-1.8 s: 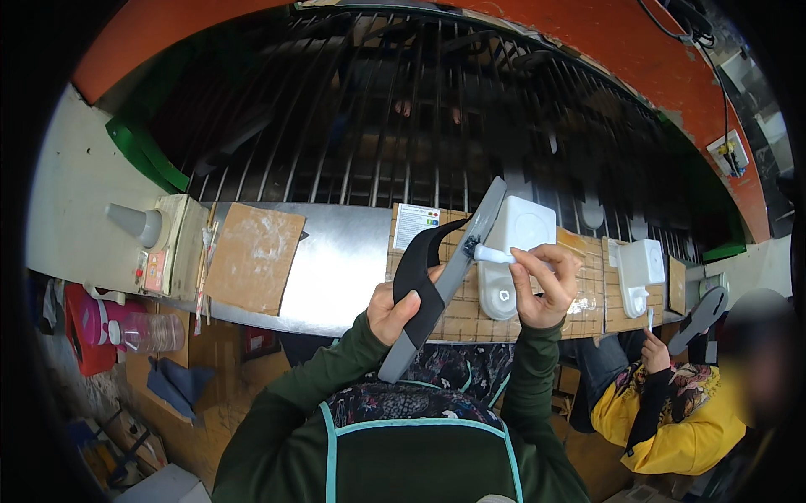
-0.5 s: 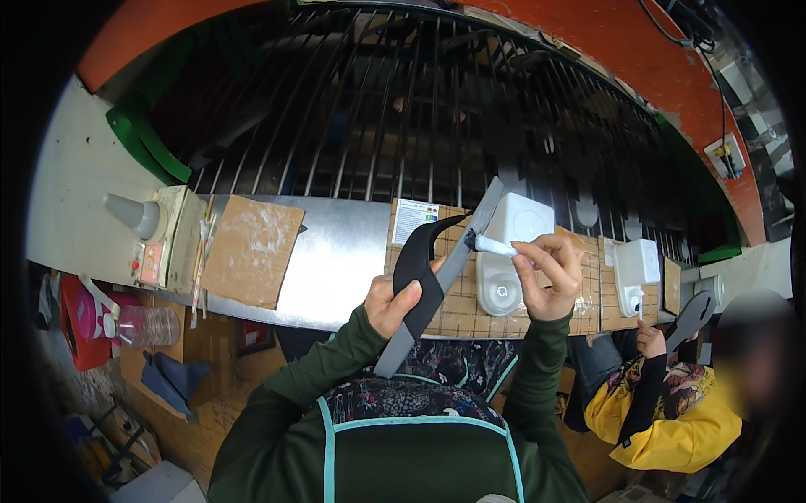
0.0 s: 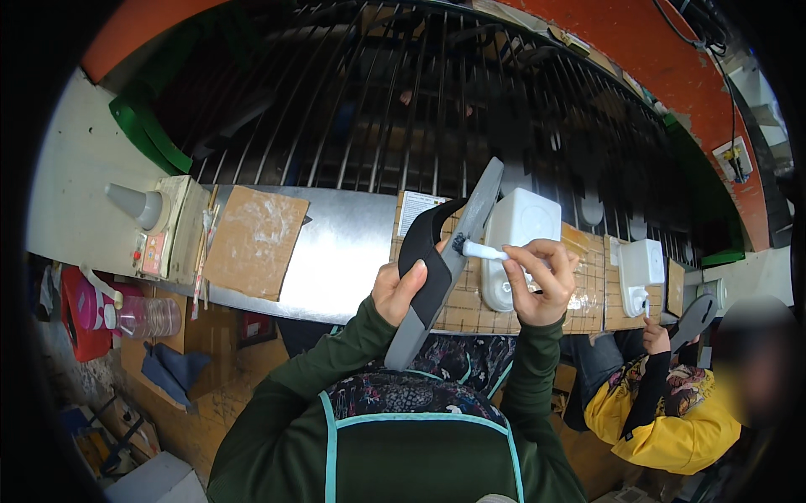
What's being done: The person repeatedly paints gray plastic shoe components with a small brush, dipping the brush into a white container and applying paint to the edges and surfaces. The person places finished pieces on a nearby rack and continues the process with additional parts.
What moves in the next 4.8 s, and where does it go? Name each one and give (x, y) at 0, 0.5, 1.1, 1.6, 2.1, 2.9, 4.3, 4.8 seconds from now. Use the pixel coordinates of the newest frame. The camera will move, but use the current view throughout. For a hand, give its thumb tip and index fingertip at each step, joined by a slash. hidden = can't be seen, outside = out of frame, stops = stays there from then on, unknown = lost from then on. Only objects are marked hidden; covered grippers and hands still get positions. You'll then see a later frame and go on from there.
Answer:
gray sandal with black strap: (443, 267) (440, 257) (430, 247) (419, 226) (425, 230) (429, 222) (413, 238) (413, 235)
small white brush with dark bristles: (499, 255) (484, 268) (500, 220) (464, 264) (462, 255) (471, 262) (481, 312) (475, 290)
left hand: (421, 263)/(441, 245) (414, 253)/(438, 233) (357, 232)/(420, 224) (374, 225)/(414, 195) (395, 235)/(416, 208) (398, 228)/(418, 198) (428, 320)/(404, 208) (430, 325)/(413, 206)
right hand: (503, 261)/(509, 249) (494, 272)/(497, 260) (495, 239)/(502, 224) (465, 276)/(462, 266) (467, 268)/(471, 257) (474, 270)/(481, 257) (486, 318)/(486, 308) (481, 301)/(487, 288)

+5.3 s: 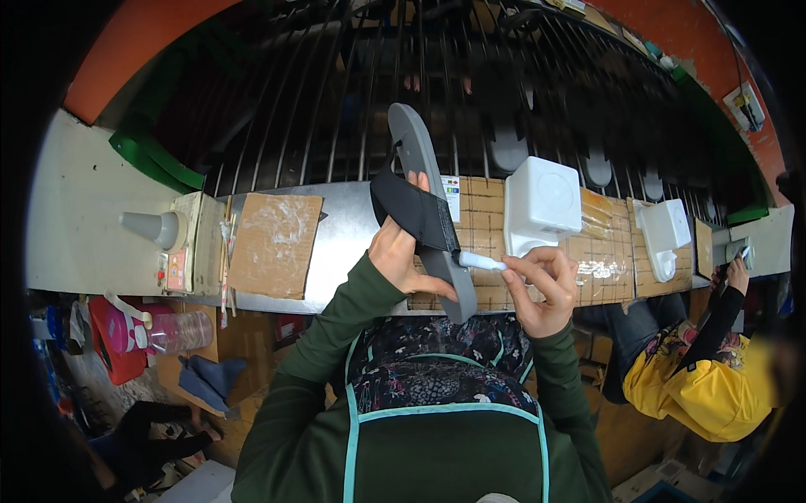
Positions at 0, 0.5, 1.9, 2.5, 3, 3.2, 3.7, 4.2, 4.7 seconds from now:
gray sandal with black strap: (429, 214) (428, 204) (458, 199) (478, 259) (484, 277) (484, 277) (488, 283) (494, 291) (495, 295)
small white brush with dark bristles: (496, 265) (502, 271) (523, 222) (501, 222) (508, 238) (508, 245) (529, 242) (524, 217) (527, 243)
left hand: (450, 304)/(422, 180) (448, 291)/(416, 164) (439, 180)/(468, 188) (425, 202)/(491, 225) (424, 204)/(499, 249) (425, 206)/(494, 239) (443, 219)/(496, 254) (466, 236)/(503, 273) (465, 239)/(505, 279)
right hand: (504, 274)/(509, 260) (509, 278)/(514, 264) (526, 232)/(532, 214) (513, 226)/(511, 211) (518, 242)/(516, 227) (521, 250)/(519, 237) (533, 251)/(535, 232) (537, 225)/(536, 209) (541, 246)/(539, 230)

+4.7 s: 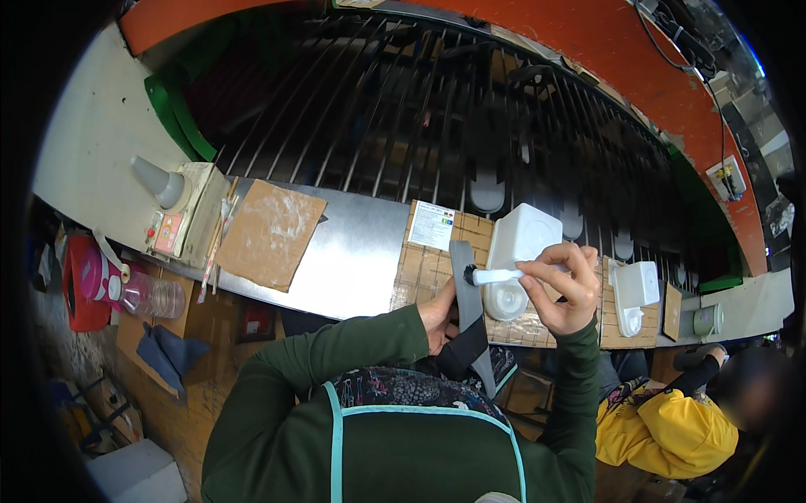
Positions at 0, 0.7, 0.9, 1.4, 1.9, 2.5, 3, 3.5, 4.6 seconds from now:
gray sandal with black strap: (470, 321) (467, 321) (465, 321) (424, 267) (443, 214) (389, 251) (408, 257) (462, 257) (468, 263)
small white brush with dark bristles: (511, 274) (503, 292) (502, 301) (536, 350) (505, 333) (529, 322) (523, 321) (524, 304) (530, 259)
left hand: (453, 265)/(480, 309) (448, 261)/(479, 307) (444, 262)/(474, 304) (390, 246)/(408, 220) (425, 254)/(406, 210) (357, 239)/(363, 227) (380, 247)/(383, 233) (445, 268)/(441, 253) (449, 288)/(432, 277)
right hand: (522, 279)/(524, 265) (515, 294)/(516, 282) (513, 305)/(515, 292) (515, 349)/(513, 311) (481, 325)/(497, 278) (532, 328)/(535, 327) (528, 323)/(528, 325) (522, 312)/(528, 306) (529, 272)/(543, 258)

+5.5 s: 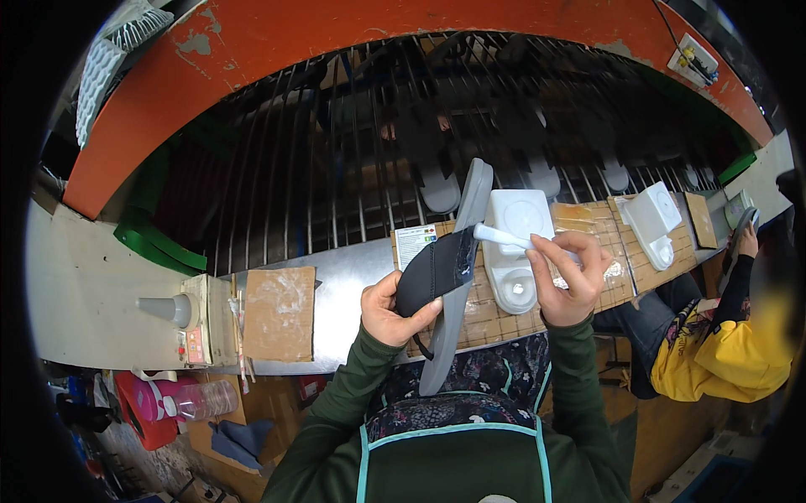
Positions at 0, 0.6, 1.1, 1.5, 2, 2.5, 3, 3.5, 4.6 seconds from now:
gray sandal with black strap: (452, 277) (445, 275) (437, 270) (434, 277) (399, 255) (402, 258) (413, 262) (415, 262) (401, 242)
small white brush with dark bristles: (520, 241) (503, 270) (492, 284) (482, 293) (483, 313) (471, 301) (471, 284) (475, 283) (476, 302)
left hand: (439, 301)/(425, 289) (433, 301)/(415, 294) (421, 294)/(407, 280) (415, 300)/(399, 258) (409, 291)/(379, 272) (415, 300)/(387, 288) (417, 305)/(390, 293) (414, 306)/(387, 288) (404, 277)/(377, 257)
right hand: (529, 256)/(536, 238) (514, 277)/(517, 260) (506, 284)/(506, 267) (490, 286)/(488, 271) (488, 326)/(484, 313) (481, 312)/(480, 299) (480, 295)/(484, 279) (483, 293)/(488, 275) (483, 313)/(488, 298)

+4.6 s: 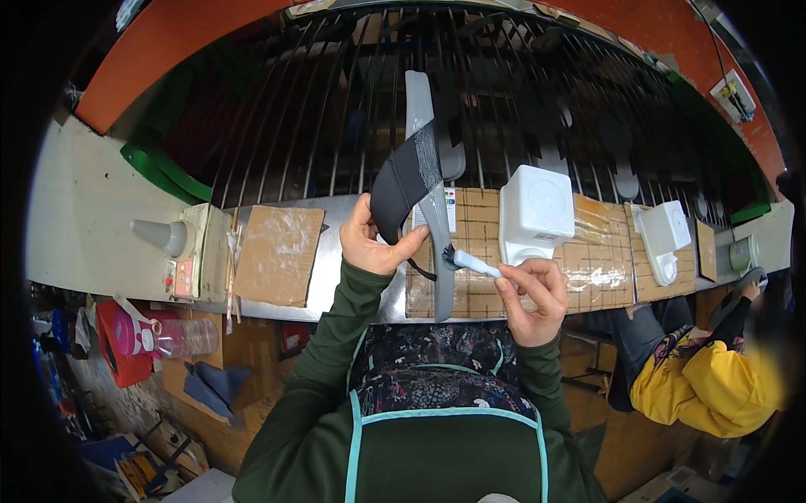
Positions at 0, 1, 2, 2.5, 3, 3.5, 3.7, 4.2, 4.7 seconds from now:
gray sandal with black strap: (426, 195) (403, 186) (408, 192) (395, 182) (350, 192) (390, 189) (396, 196) (426, 220) (389, 211)
small white brush with dark bristles: (490, 270) (494, 261) (487, 209) (472, 212) (445, 221) (423, 281) (464, 240) (478, 191) (470, 203)
left hand: (422, 230)/(398, 206) (416, 185)/(399, 174) (425, 157)/(419, 165) (414, 156)/(415, 167) (358, 177)/(374, 155) (375, 205)/(403, 185) (372, 226)/(396, 203) (386, 238)/(412, 207) (353, 258)/(371, 240)
right hand: (495, 283)/(504, 268) (498, 274)/(506, 258) (499, 222)/(502, 206) (487, 219)/(486, 205) (455, 235)/(460, 219) (441, 281)/(440, 264) (470, 260)/(476, 240) (484, 215)/(496, 195) (477, 218)/(483, 202)

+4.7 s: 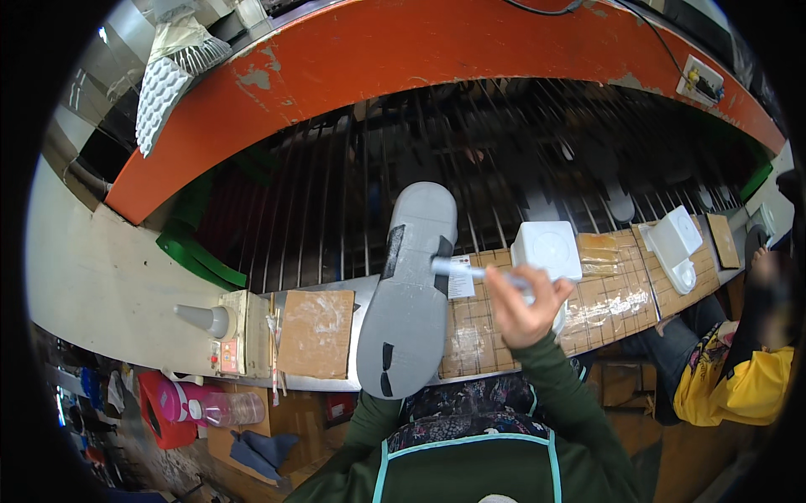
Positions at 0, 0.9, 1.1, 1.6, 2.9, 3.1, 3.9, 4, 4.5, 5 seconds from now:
gray sandal with black strap: (411, 287) (287, 239) (289, 232) (301, 237) stops
small white brush with dark bristles: (479, 272) (563, 340) (576, 341) (571, 318) (570, 323) (563, 314) (588, 326) (577, 327) (580, 325) (596, 324)
left hand: (385, 331)/(400, 312) (302, 224)/(305, 227) (303, 221)/(305, 224) (408, 220)/(384, 193) (542, 287)/(527, 201) (541, 286)/(525, 200) (540, 285)/(522, 201) (538, 283)/(521, 200) (536, 283)/(515, 199) (517, 255)/(474, 192)
right hand: (488, 283)/(489, 269) (559, 347)/(560, 341) (579, 350)/(584, 344) (578, 325)/(579, 316) (575, 329)/(577, 330) (566, 315)/(570, 321) (597, 330)/(600, 335) (583, 330)/(587, 333) (584, 334)/(588, 330) (600, 335)/(603, 329)

